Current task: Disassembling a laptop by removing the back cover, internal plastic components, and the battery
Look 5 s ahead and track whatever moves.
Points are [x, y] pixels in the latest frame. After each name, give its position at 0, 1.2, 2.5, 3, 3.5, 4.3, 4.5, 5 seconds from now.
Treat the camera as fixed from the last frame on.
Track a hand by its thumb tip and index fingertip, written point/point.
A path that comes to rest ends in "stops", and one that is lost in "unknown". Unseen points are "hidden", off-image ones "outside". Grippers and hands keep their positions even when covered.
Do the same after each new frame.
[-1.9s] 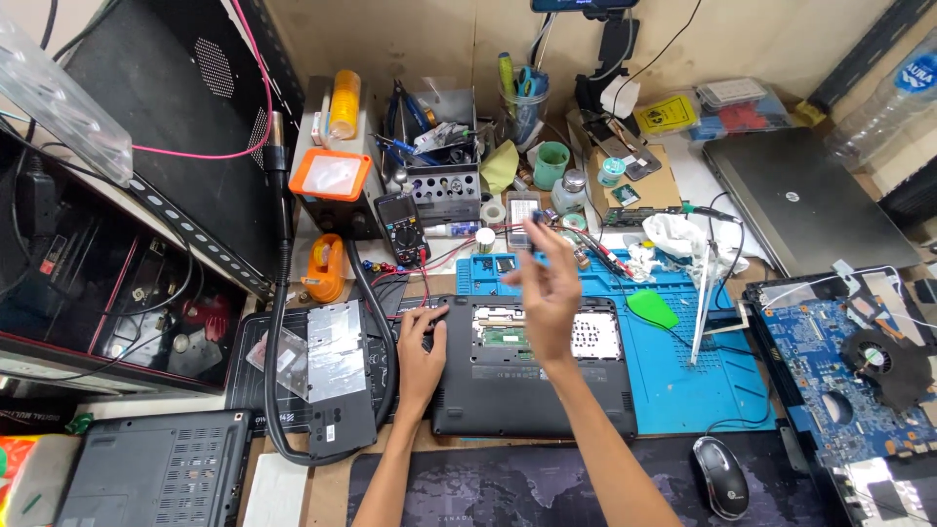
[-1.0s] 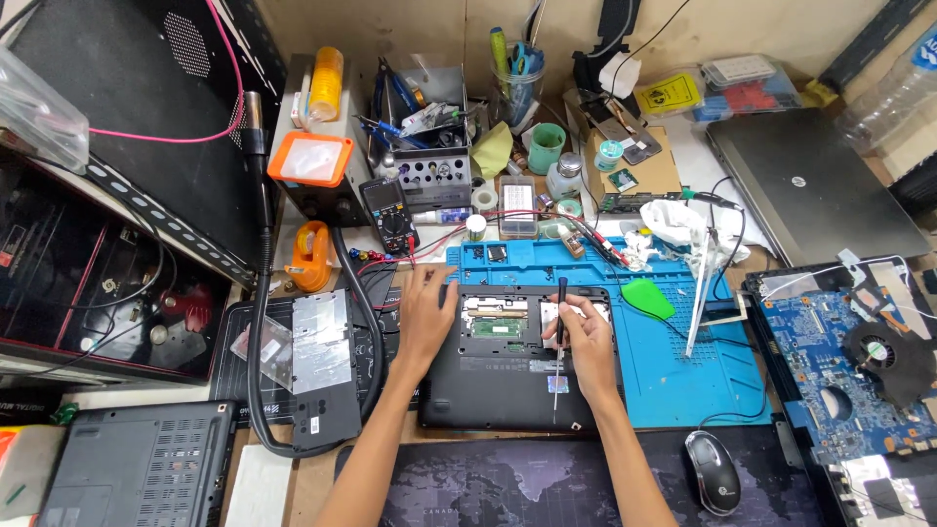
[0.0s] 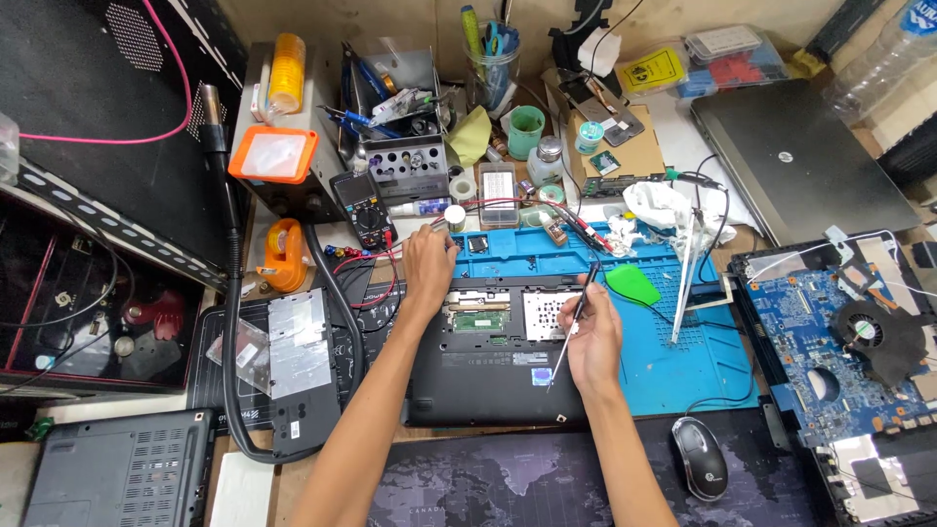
black-handled precision screwdriver: [575, 319] [576, 313] [630, 287] stops
left hand: [456, 251]/[450, 252] [464, 244]/[467, 240] [519, 263]/[516, 266] [459, 350]/[461, 345] stops
right hand: [590, 288]/[581, 278] [602, 283]/[599, 273] [639, 285]/[644, 278] stops

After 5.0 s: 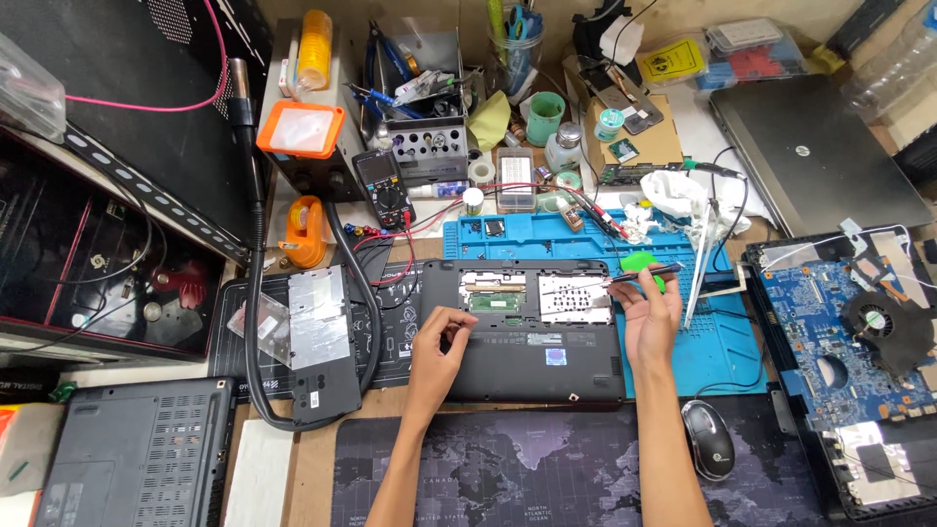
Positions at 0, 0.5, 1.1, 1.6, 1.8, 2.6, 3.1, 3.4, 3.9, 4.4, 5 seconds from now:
left hand: [467, 330]/[476, 325] [466, 330]/[477, 326] [466, 331]/[477, 327] [466, 330]/[476, 326] [467, 330]/[476, 326] [465, 329]/[476, 325] [465, 326]/[477, 323] [464, 326]/[476, 323] [476, 320]/[483, 315] [539, 244]/[545, 241] [468, 279]/[451, 260]

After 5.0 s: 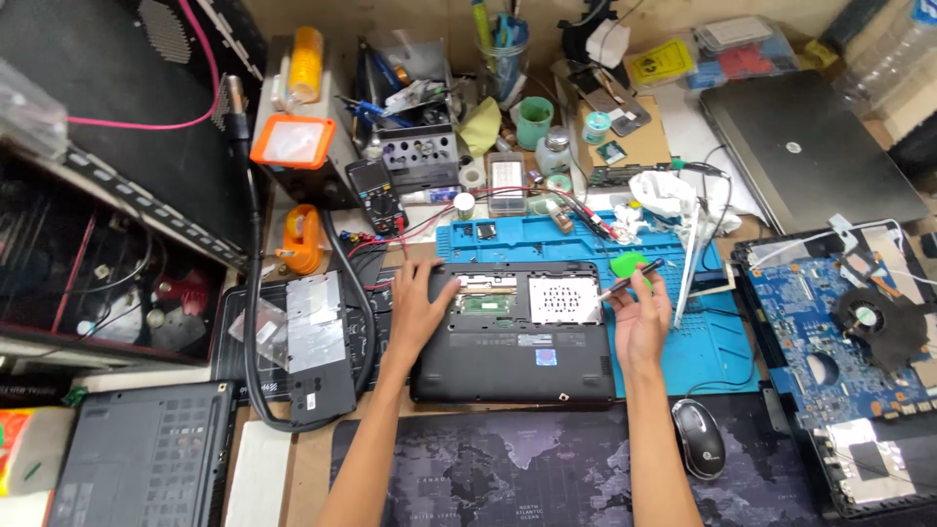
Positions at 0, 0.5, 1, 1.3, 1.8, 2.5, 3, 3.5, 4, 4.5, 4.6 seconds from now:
black-handled precision screwdriver: [627, 283] [621, 286] [623, 282] [622, 284] [619, 279] [415, 195] [403, 181] [385, 168] hidden hidden hidden
left hand: [460, 284]/[444, 265] [436, 302]/[440, 281] [432, 296]/[438, 278] [432, 296]/[438, 278] [431, 298]/[437, 280] [428, 296]/[436, 280] [425, 294]/[435, 279] [425, 294]/[435, 278] [429, 297]/[426, 273] [451, 287]/[439, 264] [460, 275]/[444, 266]
right hand: [637, 274]/[641, 268] [633, 273]/[639, 266] [632, 269]/[638, 263] [631, 271]/[638, 265] [626, 273]/[638, 263] [397, 186]/[386, 178] [387, 173]/[379, 165] [378, 182]/[371, 171] [560, 278]/[580, 257] [561, 273]/[576, 266] [557, 257]/[576, 265]

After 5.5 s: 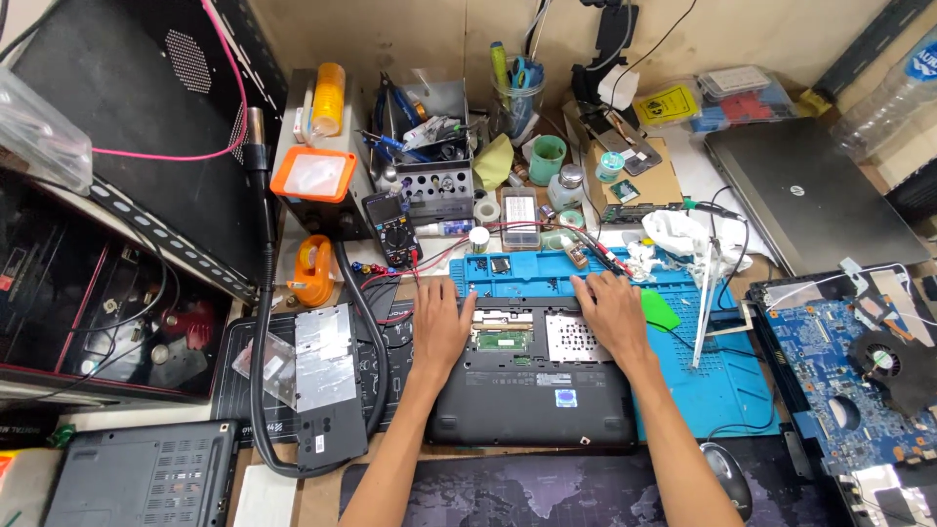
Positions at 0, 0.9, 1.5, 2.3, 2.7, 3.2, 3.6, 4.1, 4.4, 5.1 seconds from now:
black laptop bottom cover: [529, 376] [535, 367] [538, 367] [520, 428] stops
left hand: [476, 293]/[456, 302] [467, 286]/[451, 300] [472, 287]/[450, 295] [447, 337]/[424, 350] [423, 349]/[406, 352] [357, 368]/[329, 358] stops
right hand: [571, 282]/[592, 302] [571, 262]/[596, 300] [602, 265]/[597, 261] [595, 333]/[592, 323] [589, 347]/[592, 335] [618, 344]/[606, 334] [620, 344]/[606, 335] [620, 342]/[605, 336] [622, 340]/[606, 335] [646, 338]/[610, 334]

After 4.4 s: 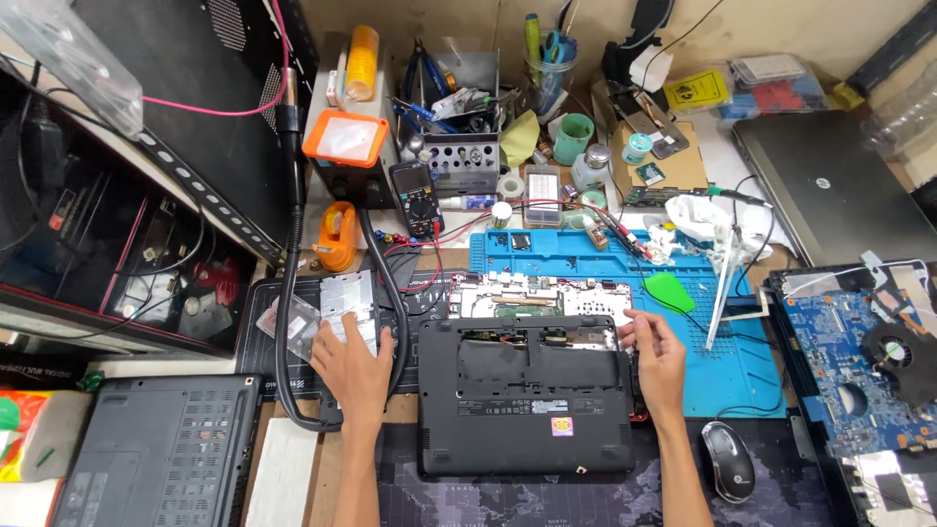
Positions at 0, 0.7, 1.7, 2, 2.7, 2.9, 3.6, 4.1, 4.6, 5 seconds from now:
black access panel with foil lining: [348, 332] [348, 331] [346, 343] [353, 348] [343, 356] [342, 350] [505, 411] [497, 406] [490, 404] [489, 403]
left hand: [383, 330]/[351, 318] [382, 330]/[351, 317] [380, 344]/[351, 329] [386, 350]/[354, 331] [377, 356]/[345, 337] [377, 353]/[352, 337] [475, 376]/[510, 369] [451, 366]/[476, 366] [456, 390]/[481, 393] [451, 407]/[476, 415]
right hand: [639, 318]/[623, 312] [663, 317]/[627, 311] [662, 315]/[626, 316] stops

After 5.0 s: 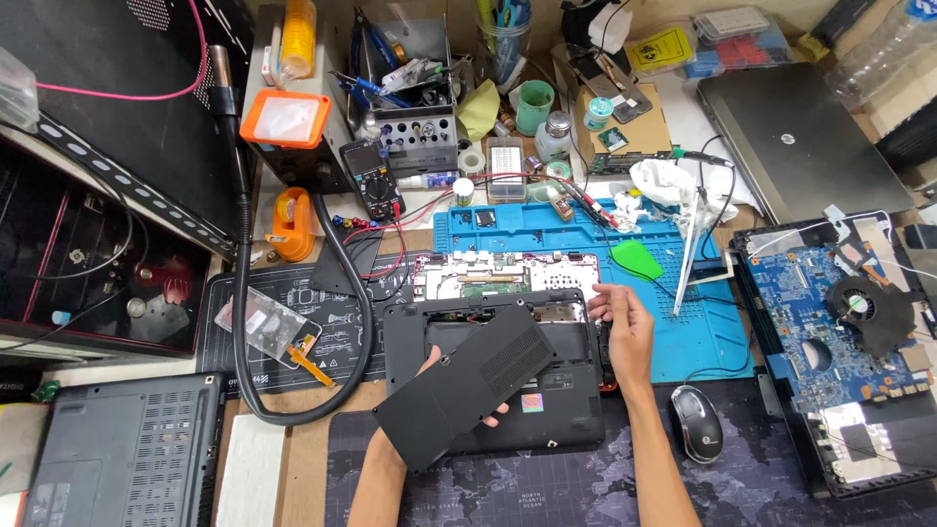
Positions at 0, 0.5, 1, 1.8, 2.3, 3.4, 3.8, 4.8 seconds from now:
black laptop bottom cover: [505, 366] [505, 366] [505, 366] [505, 366] [479, 389] [475, 391] [473, 395] [482, 393]
black access panel with foil lining: [464, 386] [464, 382] [474, 389] [495, 358] [509, 370] [506, 367] [491, 351] [512, 315]
left hand: [426, 394]/[452, 400] [414, 409]/[440, 419] [444, 408]/[473, 426] [467, 405]/[489, 399] [471, 431]/[479, 410] [465, 428]/[471, 411] [431, 407]/[434, 388] [459, 408]/[449, 369]
right hand: [619, 288]/[592, 289] [608, 291]/[591, 287] [531, 324]/[530, 301] [515, 342]/[529, 331] [524, 345]/[536, 343] [524, 344]/[535, 338] [509, 336]/[530, 328] [509, 356]/[548, 327]

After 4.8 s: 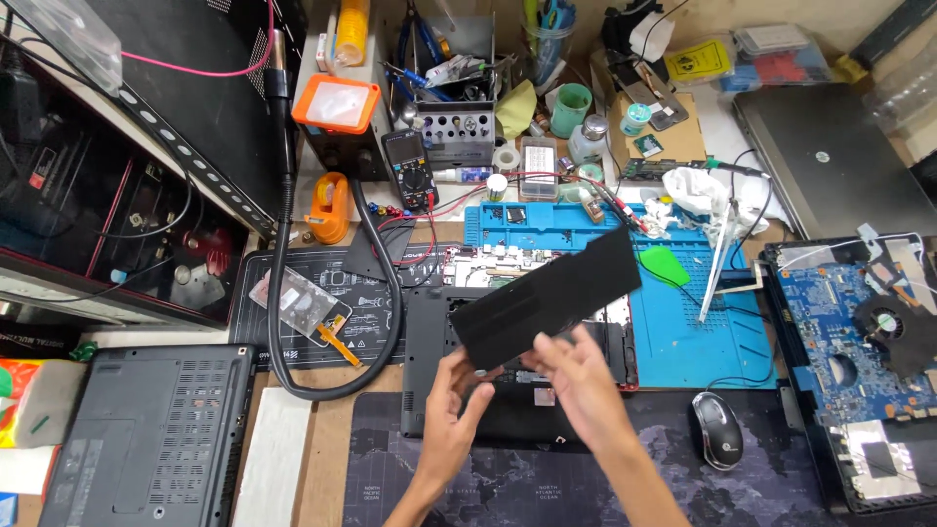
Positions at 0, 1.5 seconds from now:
black access panel with foil lining: [545, 300] [518, 331]
left hand: [491, 383]/[480, 347] [513, 407]/[499, 364]
right hand: [539, 339]/[575, 316] [517, 349]/[528, 296]

